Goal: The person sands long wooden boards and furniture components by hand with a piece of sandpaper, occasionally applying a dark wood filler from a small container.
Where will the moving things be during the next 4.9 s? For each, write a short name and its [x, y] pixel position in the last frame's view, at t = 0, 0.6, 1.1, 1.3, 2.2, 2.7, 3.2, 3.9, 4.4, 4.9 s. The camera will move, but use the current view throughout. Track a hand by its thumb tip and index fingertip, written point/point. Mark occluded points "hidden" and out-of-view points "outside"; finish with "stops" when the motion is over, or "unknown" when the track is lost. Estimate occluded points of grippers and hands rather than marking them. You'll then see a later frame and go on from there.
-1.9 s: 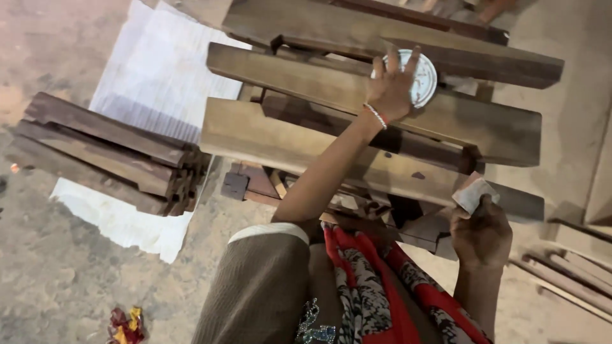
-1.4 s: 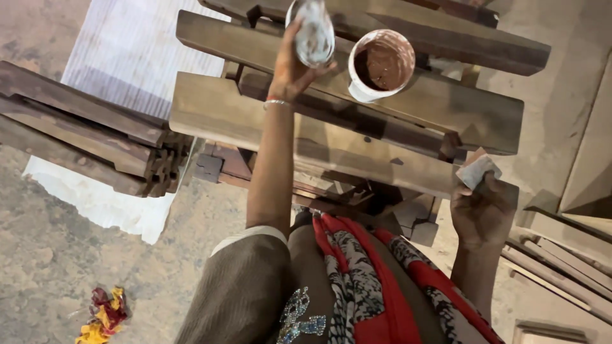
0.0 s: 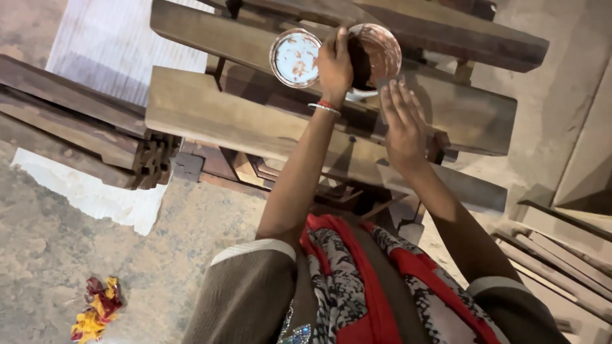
small white tub of brown wood filler: [370, 59] [369, 60] [369, 62] [369, 59] [367, 57] [368, 54] [365, 54] [362, 57] [362, 58] [357, 53]
flat metal putty scraper: [398, 84] [448, 105] [420, 50] [418, 54] [412, 60] [396, 78] [426, 73] [405, 61] [408, 63] [373, 70]
left hand: [343, 28]/[344, 29] [342, 31]/[343, 27] [341, 33]/[341, 29] [340, 32]/[341, 28] [343, 27]/[341, 25] [341, 27]/[342, 24] [336, 26]/[337, 22] [337, 29]/[338, 27] [337, 30]/[337, 27] [330, 26]/[332, 25]
right hand: [399, 113]/[385, 86] [438, 115]/[436, 98] [421, 44]/[420, 50] [423, 54]/[419, 64] [420, 62]/[417, 60] [398, 97]/[383, 80] [432, 80]/[426, 72] [407, 58]/[402, 59] [411, 65]/[410, 66] [392, 93]/[380, 70]

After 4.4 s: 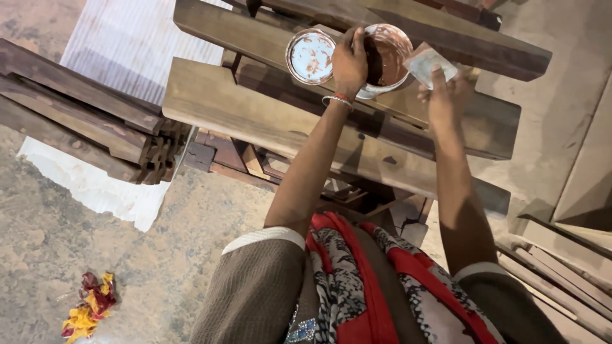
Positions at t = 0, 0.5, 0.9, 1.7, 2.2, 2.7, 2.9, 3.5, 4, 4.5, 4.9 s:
small white tub of brown wood filler: [383, 58] [379, 53] [369, 44] [394, 72] [389, 64] [380, 77] [373, 74] [359, 62] [389, 74] [387, 72] [383, 74]
flat metal putty scraper: [429, 66] [396, 71] [437, 81] [478, 115] [467, 95] [457, 92] [431, 91] [447, 96] [458, 88] [468, 82] [400, 85]
left hand: [361, 29]/[360, 27] [355, 25]/[355, 25] [345, 17]/[344, 27] [397, 48]/[392, 35] [398, 32]/[395, 27] [388, 40]/[387, 49] [367, 33]/[367, 42] [331, 55]/[334, 52] [368, 81]/[361, 75] [365, 95]/[346, 74] [365, 98]/[354, 86]
right hand: [433, 68]/[430, 69] [412, 94]/[403, 71] [422, 99]/[415, 81] [490, 118]/[489, 108] [468, 97]/[470, 86] [453, 95]/[453, 86] [425, 91]/[422, 87] [446, 97]/[445, 88] [457, 88]/[454, 82] [466, 84]/[462, 79] [404, 90]/[408, 78]

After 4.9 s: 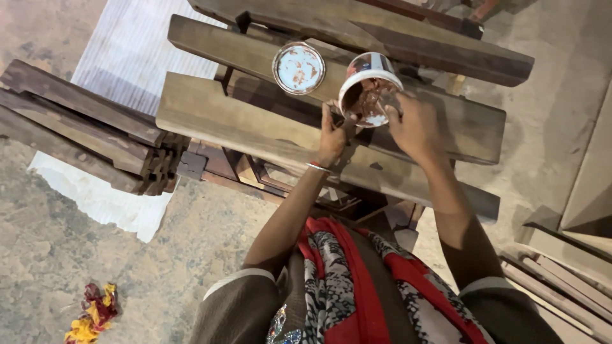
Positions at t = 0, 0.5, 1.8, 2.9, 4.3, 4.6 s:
flat metal putty scraper: [384, 103] [364, 92] [367, 89] [408, 81] hidden hidden
left hand: [354, 114]/[343, 103] [356, 112]/[345, 103] [361, 112]/[350, 104] [362, 105]/[352, 93] [369, 104]/[358, 95] [368, 104]/[358, 94]
right hand: [388, 108]/[392, 96] [373, 95]/[371, 83] [367, 98]/[366, 76] [402, 87]/[405, 78] [377, 92]/[378, 74] [382, 86]/[378, 75]

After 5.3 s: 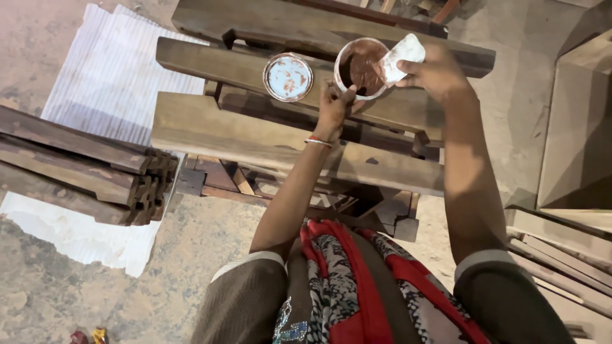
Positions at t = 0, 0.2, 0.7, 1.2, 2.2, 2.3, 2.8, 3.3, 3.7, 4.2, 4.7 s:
small white tub of brown wood filler: [363, 69] [369, 76] [385, 70] [385, 72] stops
flat metal putty scraper: [402, 59] [415, 68] [415, 71] [422, 73] [434, 65] [429, 66] [425, 74] [424, 79] [419, 81] [430, 76] [423, 99]
left hand: [354, 88]/[344, 82] [356, 87]/[344, 83] [379, 119]/[406, 85] [377, 124]/[397, 82] [375, 121]/[367, 84] [375, 124]/[369, 86] [369, 144]/[370, 105] [413, 123]/[403, 81] [406, 111]/[388, 69] [370, 138]/[365, 101] [359, 138]/[362, 102]
right hand: [399, 65]/[395, 57] [412, 72]/[408, 63] [413, 74]/[410, 66] [419, 75]/[417, 67] [432, 69]/[431, 61] [430, 72]/[428, 62] [424, 80]/[428, 70] [419, 87]/[424, 77] [419, 89]/[422, 80] [431, 99]/[434, 84] [423, 107]/[424, 94]

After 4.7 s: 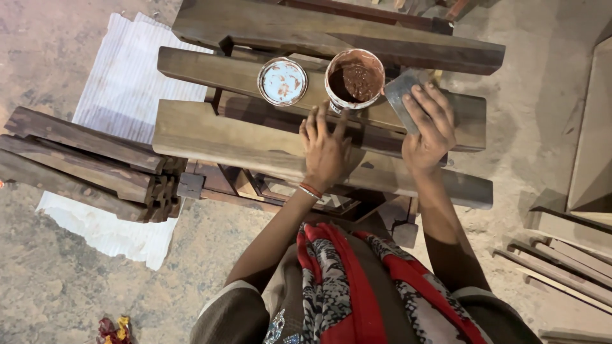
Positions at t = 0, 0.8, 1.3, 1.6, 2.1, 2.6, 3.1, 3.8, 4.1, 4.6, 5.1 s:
flat metal putty scraper: [406, 99] [396, 105] [403, 103] [410, 103] [409, 101] [412, 101] [422, 98] [429, 106] [433, 107] [439, 118] [437, 122]
left hand: [349, 138]/[348, 102] [362, 108]/[371, 99] [369, 120]/[376, 90] [359, 111]/[364, 81] [368, 105]/[387, 84] [382, 125]/[385, 90] [357, 96]/[353, 70] [328, 115]/[343, 81] [339, 136]/[346, 97] [311, 145]/[333, 127] [317, 132]/[313, 128]
right hand: [407, 107]/[407, 94] [409, 117]/[397, 101] [404, 111]/[402, 101] [412, 111]/[415, 103] [411, 111]/[413, 103] [414, 111]/[416, 102] [424, 109]/[428, 97] [430, 117]/[435, 106] [435, 120]/[441, 107] [438, 128]/[447, 114] [437, 131]/[444, 117]

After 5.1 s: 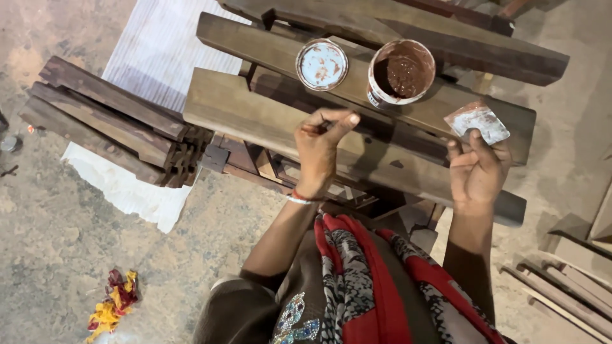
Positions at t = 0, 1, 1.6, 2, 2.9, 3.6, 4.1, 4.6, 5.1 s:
small white tub of brown wood filler: [401, 74] [401, 74] [401, 74] [401, 74] [397, 64] [464, 12] [464, 78] [464, 78] hidden
round white stained lid: [321, 65] [373, 14] [409, 50] [387, 49] [394, 57] outside [487, 51] hidden hidden
flat metal putty scraper: [477, 123] [513, 170] [507, 167] [502, 165] [493, 164] [521, 197] [487, 184] [355, 205] [332, 254]
left hand: [352, 119]/[348, 115] [362, 61]/[369, 45] [378, 41]/[381, 30] [361, 37]/[361, 25] [371, 58]/[358, 62] [454, 1]/[442, 20] [343, 125]/[345, 126] [350, 240]/[357, 244] [326, 274]/[326, 275]
right hand: [476, 133]/[486, 120] [510, 179]/[521, 162] [505, 177]/[514, 167] [499, 174]/[511, 162] [491, 175]/[503, 163] [516, 204]/[529, 192] [488, 194]/[495, 175] [364, 217]/[359, 209] [335, 261]/[332, 245]

